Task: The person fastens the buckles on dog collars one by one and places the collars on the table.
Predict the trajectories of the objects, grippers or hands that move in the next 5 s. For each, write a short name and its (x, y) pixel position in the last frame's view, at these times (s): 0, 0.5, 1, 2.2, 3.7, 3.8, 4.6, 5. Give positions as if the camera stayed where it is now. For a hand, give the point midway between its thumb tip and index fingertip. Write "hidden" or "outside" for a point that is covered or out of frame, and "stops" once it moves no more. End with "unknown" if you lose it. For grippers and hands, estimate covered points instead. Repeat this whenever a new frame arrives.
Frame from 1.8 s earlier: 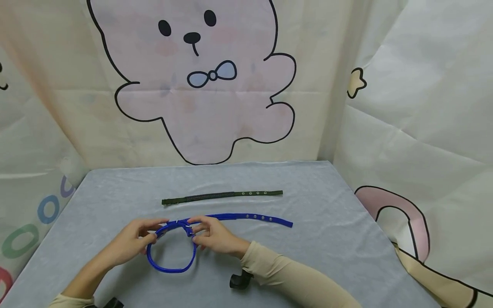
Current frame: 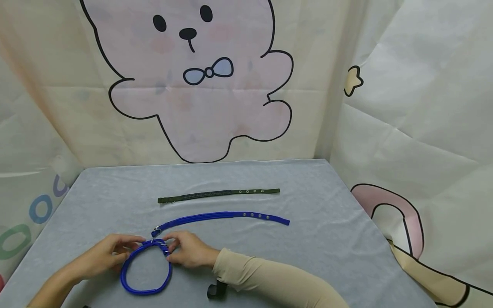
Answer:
left hand: (139, 250) (140, 247) (137, 239) (160, 219) (178, 204) (176, 204) (166, 224) (161, 230)
right hand: (166, 253) (166, 249) (173, 237) (211, 209) (252, 197) (252, 198) (266, 215) (274, 218)

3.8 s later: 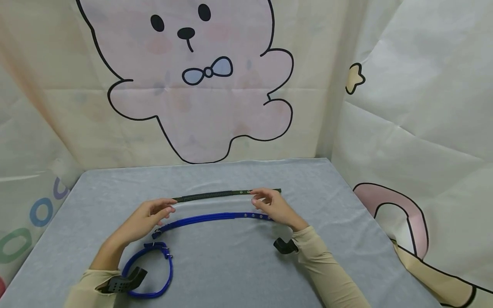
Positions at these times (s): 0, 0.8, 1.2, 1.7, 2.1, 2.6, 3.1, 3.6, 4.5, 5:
blue dog collar: (220, 216) (220, 216) (219, 216) (218, 214) (219, 211) (222, 211) (222, 216) (224, 216) (223, 228) (220, 232)
left hand: (176, 206) (166, 226) (161, 231) (160, 224) (164, 218) (167, 221) (168, 213) (167, 201) (177, 200) (183, 202)
right hand: (253, 199) (267, 215) (276, 219) (276, 212) (276, 199) (276, 190) (275, 193) (270, 188) (258, 196) (251, 198)

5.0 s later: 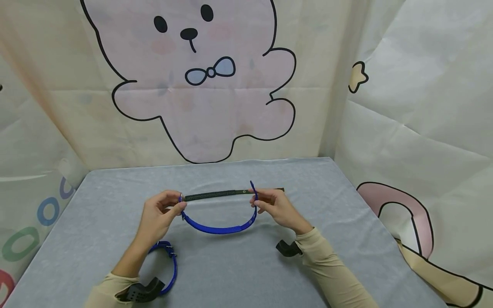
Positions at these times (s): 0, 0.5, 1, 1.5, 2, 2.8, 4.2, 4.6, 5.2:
blue dog collar: (224, 231) (221, 241) (221, 244) (220, 248) (219, 249) (219, 249) (216, 248) stops
left hand: (187, 201) (195, 205) (199, 207) (205, 211) (210, 215) (216, 221) (220, 221) (224, 224) (227, 230)
right hand: (254, 198) (246, 207) (240, 215) (231, 225) (228, 228) (226, 229) (225, 229) (223, 228) (222, 227)

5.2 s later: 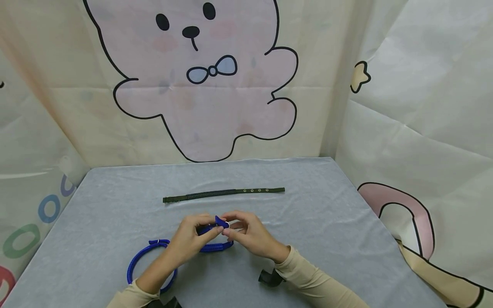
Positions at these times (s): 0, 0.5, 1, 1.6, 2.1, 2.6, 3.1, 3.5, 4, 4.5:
left hand: (228, 229) (227, 226) (227, 226) (227, 227) (228, 228) (227, 229) (227, 229) (226, 227) (225, 222) (222, 219)
right hand: (222, 226) (224, 224) (226, 222) (226, 224) (226, 224) (227, 223) (228, 223) (231, 217) stops

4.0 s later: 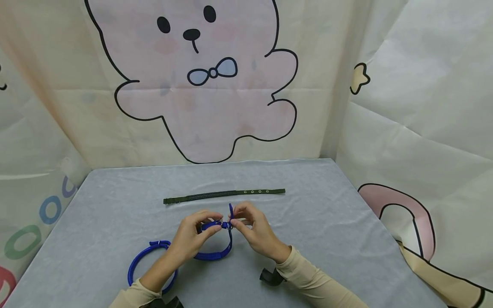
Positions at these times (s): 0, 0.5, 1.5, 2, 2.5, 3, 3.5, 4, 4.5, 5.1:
right hand: (234, 219) (234, 218) (232, 225) (231, 227) (230, 229) (229, 223) (228, 220) (225, 225) stops

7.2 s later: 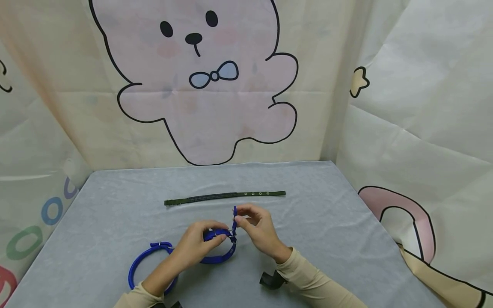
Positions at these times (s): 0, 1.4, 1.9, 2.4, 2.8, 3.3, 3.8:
right hand: (237, 216) (243, 209) (243, 208) (239, 213) (237, 214) (233, 219) (232, 219)

